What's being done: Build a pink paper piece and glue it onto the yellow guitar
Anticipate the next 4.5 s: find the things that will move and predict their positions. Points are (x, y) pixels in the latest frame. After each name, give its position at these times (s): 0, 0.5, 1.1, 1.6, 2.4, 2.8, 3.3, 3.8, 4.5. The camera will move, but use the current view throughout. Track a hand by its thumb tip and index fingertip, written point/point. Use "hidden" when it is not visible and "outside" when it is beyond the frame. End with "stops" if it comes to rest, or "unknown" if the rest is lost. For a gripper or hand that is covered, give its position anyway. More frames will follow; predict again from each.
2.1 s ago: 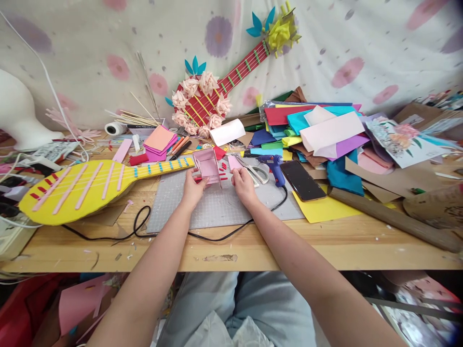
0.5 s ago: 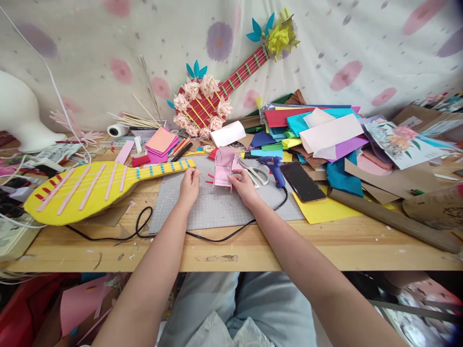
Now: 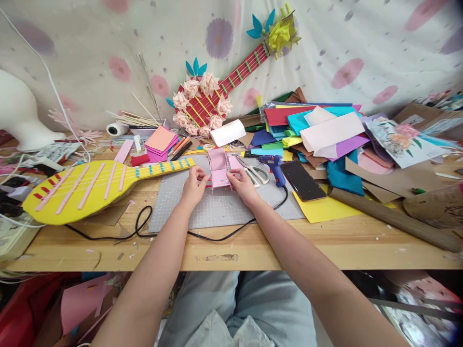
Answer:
pink paper chair-like model with red sticks: (218, 170) (220, 176) (220, 176) (220, 176) (228, 167) (227, 170) (224, 173) stops
left hand: (208, 177)/(203, 172) (199, 173)/(198, 170) (186, 168)/(183, 171) (198, 185)/(190, 178) (202, 169)/(191, 164) (213, 176)/(205, 166) (213, 174)/(211, 171) stops
right hand: (226, 172)/(230, 173) (235, 173)/(233, 176) (233, 177)/(233, 178) (235, 184)/(237, 179) (238, 173)/(240, 174) (240, 171)/(242, 172) (235, 173)/(239, 173) stops

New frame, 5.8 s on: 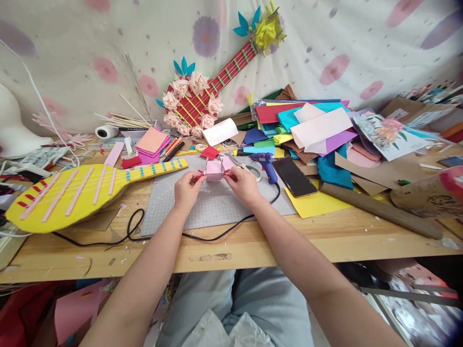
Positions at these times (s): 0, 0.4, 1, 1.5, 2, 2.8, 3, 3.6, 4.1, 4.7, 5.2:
pink paper chair-like model with red sticks: (213, 171) (213, 171) (213, 173) (207, 169) (204, 175) (201, 178) stops
left hand: (205, 177)/(203, 177) (205, 177)/(203, 177) (195, 176)/(195, 174) (202, 184)/(192, 161) (198, 176)/(187, 163) (178, 169)/(178, 170) (174, 171)/(177, 170) (170, 166)/(173, 173) (165, 172)/(166, 173) (178, 169)/(174, 173) (174, 170)/(178, 170)
right hand: (224, 176)/(228, 180) (224, 175)/(228, 178) (228, 169)/(227, 169) (215, 186)/(214, 183) (215, 193)/(209, 190) (229, 174)/(238, 183) (228, 175)/(235, 185) (228, 175)/(229, 177) (220, 174)/(222, 173) (228, 164)/(234, 158) (227, 187)/(224, 185)

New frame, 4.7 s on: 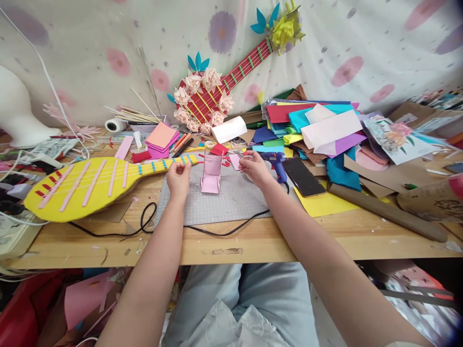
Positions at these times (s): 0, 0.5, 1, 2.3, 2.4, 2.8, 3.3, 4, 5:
left hand: (190, 164)/(185, 168) (186, 165)/(189, 165) (207, 187)/(198, 181) (212, 185)/(212, 184) (211, 185)/(212, 183) (210, 188)/(211, 186) (208, 184)/(211, 184) stops
right hand: (240, 162)/(246, 155) (237, 184)/(234, 182) (233, 182)/(232, 183) (221, 187)/(219, 188) (221, 187)/(219, 188) (220, 187)/(219, 188) (221, 188)/(219, 189) (219, 188)/(218, 187) (218, 186)/(216, 186)

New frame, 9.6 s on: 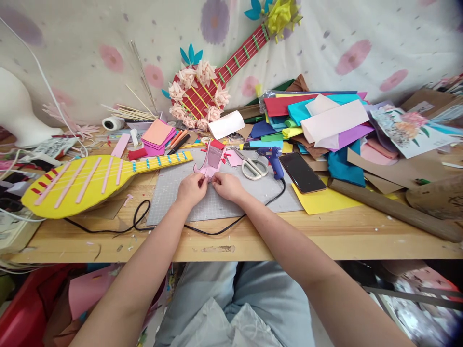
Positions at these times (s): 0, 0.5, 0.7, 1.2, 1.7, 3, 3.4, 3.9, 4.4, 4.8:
pink paper chair-like model with red sticks: (211, 163) (211, 162) (211, 162) (211, 162) (211, 161) (199, 157) (198, 155) stops
left hand: (206, 180)/(205, 184) (207, 180)/(205, 182) (206, 180)/(206, 182) (206, 180)/(206, 184) (206, 179)/(206, 183) (199, 175)/(200, 178) (198, 175)/(199, 178) stops
right hand: (214, 182)/(213, 184) (213, 182)/(211, 184) (213, 181)/(212, 183) (214, 182)/(212, 184) (212, 181)/(211, 182) (205, 176)/(204, 177) (204, 178)/(200, 176) (202, 176)/(200, 175) (201, 174)/(199, 174) (205, 183)/(206, 176)

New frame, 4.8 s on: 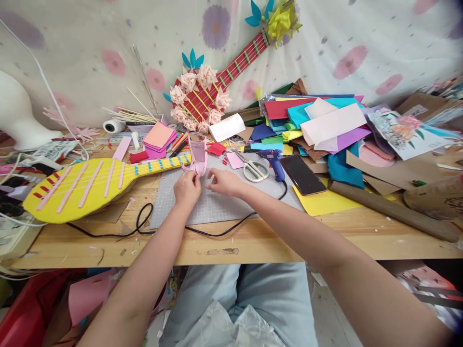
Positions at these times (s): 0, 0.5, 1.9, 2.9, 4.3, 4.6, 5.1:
pink paper chair-like model with red sticks: (198, 158) (206, 160) (203, 165) (205, 162) (211, 163) stops
left hand: (198, 176)/(199, 179) (205, 179)/(205, 181) (197, 182)/(194, 176) (205, 183)/(206, 179) (197, 171)/(189, 167) (196, 173)/(190, 168) (206, 177)/(195, 169)
right hand: (207, 185)/(208, 179) (212, 181)/(212, 181) (211, 183)/(213, 183) (211, 183)/(211, 182) (205, 183)/(210, 179) (214, 179)/(214, 178) (217, 180)/(217, 179)

